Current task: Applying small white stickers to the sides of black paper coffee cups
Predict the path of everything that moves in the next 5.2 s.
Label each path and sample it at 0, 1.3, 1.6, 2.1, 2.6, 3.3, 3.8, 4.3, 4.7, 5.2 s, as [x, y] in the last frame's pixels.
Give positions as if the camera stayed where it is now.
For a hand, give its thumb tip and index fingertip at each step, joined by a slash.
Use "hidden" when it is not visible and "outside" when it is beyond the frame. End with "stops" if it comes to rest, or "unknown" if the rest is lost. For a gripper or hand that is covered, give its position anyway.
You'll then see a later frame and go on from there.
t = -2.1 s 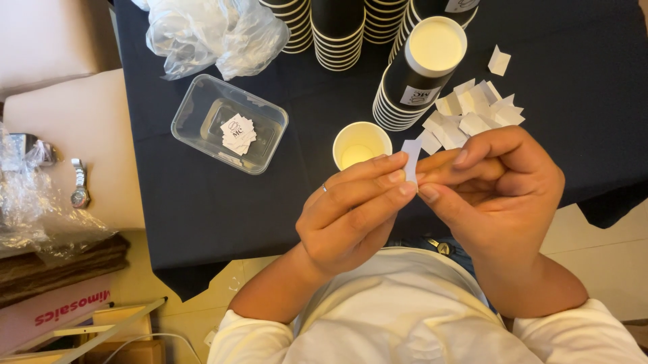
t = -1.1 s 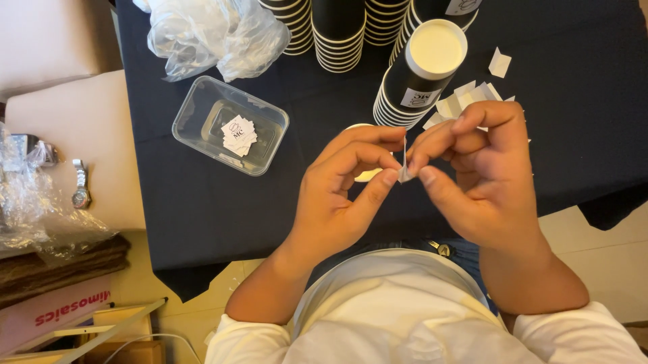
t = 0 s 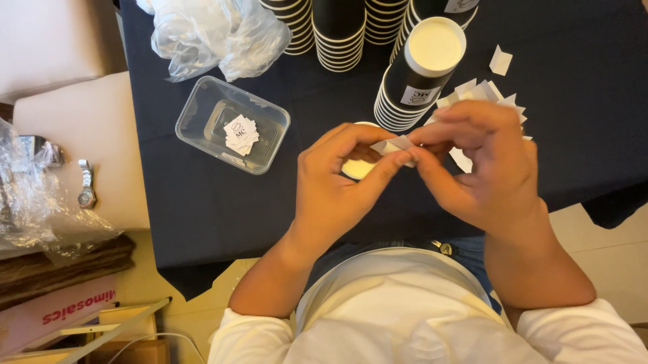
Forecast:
white MC logo sticker: [393, 146] [401, 134] [411, 175] [409, 181] [428, 158] [404, 143] [388, 137] [379, 137] [382, 141] [394, 141]
black paper cup: [362, 153] [362, 153] [362, 153] [362, 153] [353, 141] [361, 128] [365, 124] [359, 121] [361, 125] [380, 126]
left hand: [410, 153]/[397, 142] [392, 142]/[394, 139] [399, 161]/[409, 162] [372, 166]/[340, 109] [357, 153]/[356, 125] [366, 157]/[354, 107] [358, 147]/[361, 108] [371, 135]/[351, 106] [364, 134]/[360, 113] [374, 137]/[373, 100]
right hand: [410, 149]/[447, 115] [402, 145]/[445, 84] [445, 139]/[393, 121] [416, 166]/[393, 126] [426, 145]/[410, 125] [403, 134]/[409, 105] [391, 126]/[403, 119] [384, 127]/[396, 122] [396, 138]/[412, 113] [443, 130]/[443, 116]

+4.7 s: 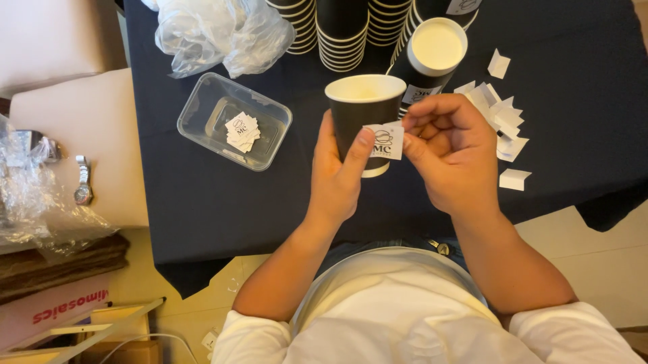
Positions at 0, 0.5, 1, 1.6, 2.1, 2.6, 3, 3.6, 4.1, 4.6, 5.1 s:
white MC logo sticker: [384, 141] [395, 141] [388, 164] hidden hidden hidden [430, 85] stops
black paper cup: [366, 122] [384, 124] [382, 134] [429, 55] [437, 50] stops
short stack of black paper cups: [341, 34] [341, 34] [341, 34] [341, 34] [341, 34] [340, 81] [339, 115] [356, 111] [352, 97] stops
white MC logo sticker: hidden hidden hidden hidden hidden [250, 126] [255, 131] [244, 117] [305, 139] [390, 158] [407, 155]
left hand: [368, 131]/[363, 112] [377, 136]/[375, 99] [377, 159]/[346, 85] [288, 122]/[280, 102] [256, 132]/[254, 113] [248, 130]/[244, 117] [241, 130]/[243, 118] [241, 115]/[237, 106] [305, 142]/[301, 148] [397, 178]/[391, 180] [397, 164]/[393, 162]
right hand: [398, 136]/[414, 112] [443, 130]/[444, 116] [404, 160]/[398, 108] [421, 77]/[448, 26] [338, 65]/[352, 27] unknown

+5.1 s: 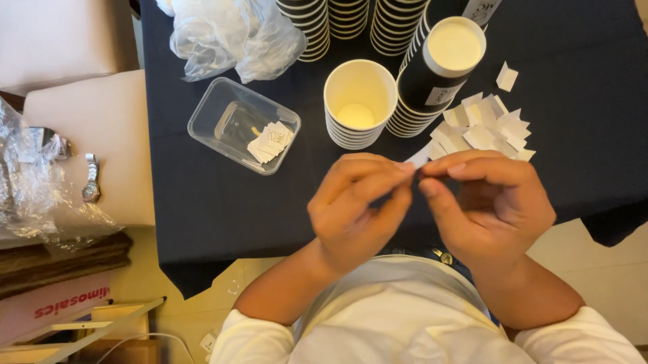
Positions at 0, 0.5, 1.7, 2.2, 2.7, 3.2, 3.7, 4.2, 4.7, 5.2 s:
white MC logo sticker: [417, 165] [418, 160] [419, 44] [405, 27] [412, 20] [411, 16] [412, 17] [415, 17] stops
left hand: [407, 172]/[404, 171] [429, 193]/[427, 184] [423, 99]/[411, 50] [409, 70]/[398, 23] [414, 66]/[405, 21] [410, 65]/[406, 22] [411, 65]/[406, 23] [414, 67]/[409, 23] stops
right hand: [426, 176]/[458, 172] [444, 186]/[499, 161] [443, 96]/[553, 19] [436, 82]/outside [437, 76]/outside [438, 74]/[520, 4] [436, 77]/[518, 5] [438, 78]/[513, 13] [437, 76]/[510, 17] [441, 70]/[526, 13]

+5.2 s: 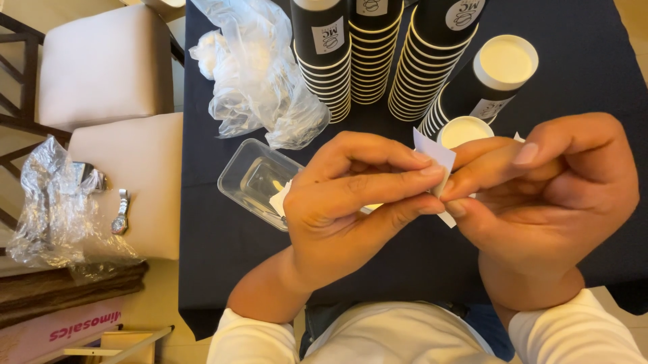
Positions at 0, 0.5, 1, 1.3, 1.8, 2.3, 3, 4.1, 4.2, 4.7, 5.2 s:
short stack of black paper cups: [388, 189] [388, 189] [388, 189] [388, 189] [388, 189] [388, 189] [388, 189] [388, 189] [388, 189] [374, 153] [405, 94]
white MC logo sticker: [435, 157] [442, 145] [418, 141] [430, 129] [419, 137] [418, 134] [421, 122] [416, 187] [428, 162] [469, 128] [438, 180]
left hand: [435, 201]/[429, 174] [445, 195]/[422, 164] [407, 162]/[395, 145] [418, 162]/[402, 147] [431, 161]/[404, 121] [404, 144]/[391, 112] [406, 136]/[400, 108] [405, 174]/[407, 141] [398, 188]/[377, 100] [392, 209]/[361, 166] [397, 157]/[407, 114]
right hand: [456, 192]/[531, 160] [445, 174]/[553, 161] [467, 160]/[536, 122] [449, 149]/[529, 113] [437, 146]/[513, 98] [468, 134]/[504, 54] [415, 136]/[489, 56] [430, 180]/[397, 118] [443, 163]/[407, 106] [470, 136]/[478, 112] [439, 174]/[457, 144]

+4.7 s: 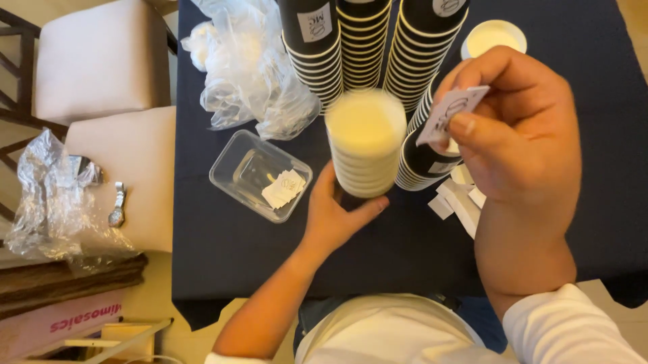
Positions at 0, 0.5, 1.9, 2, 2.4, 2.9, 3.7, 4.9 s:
short stack of black paper cups: [364, 144] [384, 79] [413, 106] [423, 122] [412, 168] [374, 188] [283, 185] [335, 202]
black paper cup: hidden [388, 161] [400, 182] [409, 195] [399, 239] [389, 259] [389, 228] [340, 132]
white MC logo sticker: [453, 114] [422, 167] [443, 201] [448, 209] [414, 242] [395, 259] [393, 252] hidden
stack of labeled black cups: [420, 169] [420, 169] [420, 169] [420, 169] [420, 169] [420, 169] [420, 169] [405, 143]
left hand: [382, 200]/[352, 157] [380, 144]/[392, 101] [430, 187]/[408, 120] [437, 199]/[416, 128] [398, 228]/[420, 174] [402, 250]/[380, 174] [344, 223]/[289, 177] [360, 228]/[331, 180]
right hand: [453, 122]/[463, 98] [422, 162]/[441, 130] [445, 178]/[477, 155] [460, 188]/[506, 159] [496, 209]/[488, 199] [381, 261]/[387, 204] [387, 253]/[421, 210] [392, 184]/[415, 169]

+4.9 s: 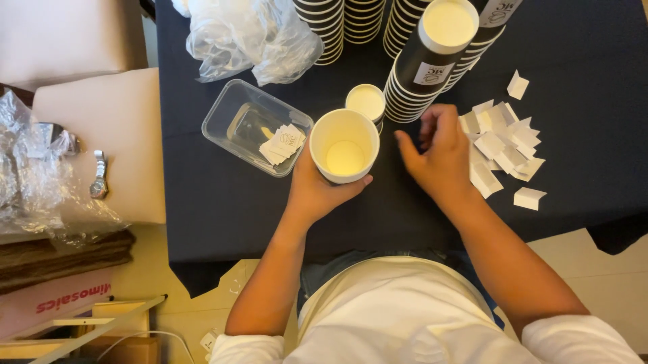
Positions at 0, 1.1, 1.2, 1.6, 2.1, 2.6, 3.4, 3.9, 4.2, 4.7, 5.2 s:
short stack of black paper cups: [343, 148] [391, 127] [405, 125] [413, 122] stops
white MC logo sticker: hidden hidden hidden hidden [286, 137] [284, 133] [337, 147] [407, 123] [409, 98] [421, 112] [428, 126]
stack of labeled black cups: [416, 84] [399, 58] stops
left hand: [369, 176]/[337, 128] [379, 174]/[349, 110] [341, 158]/[324, 115] [290, 149]/[276, 126] [273, 123]/[281, 122] [269, 119]/[277, 117] [331, 115]/[324, 98] [401, 140]/[396, 115] [411, 134]/[410, 111] [419, 147]/[428, 122] [423, 162]/[438, 149]
right hand: [397, 136]/[422, 117] [381, 168]/[395, 113] [391, 165]/[407, 109] [405, 169]/[450, 90] [481, 154]/[524, 73] [480, 160]/[528, 77] [435, 170]/[463, 157] [405, 135]/[428, 124] [421, 125]/[420, 114] [430, 143]/[433, 136] [437, 157]/[439, 151]

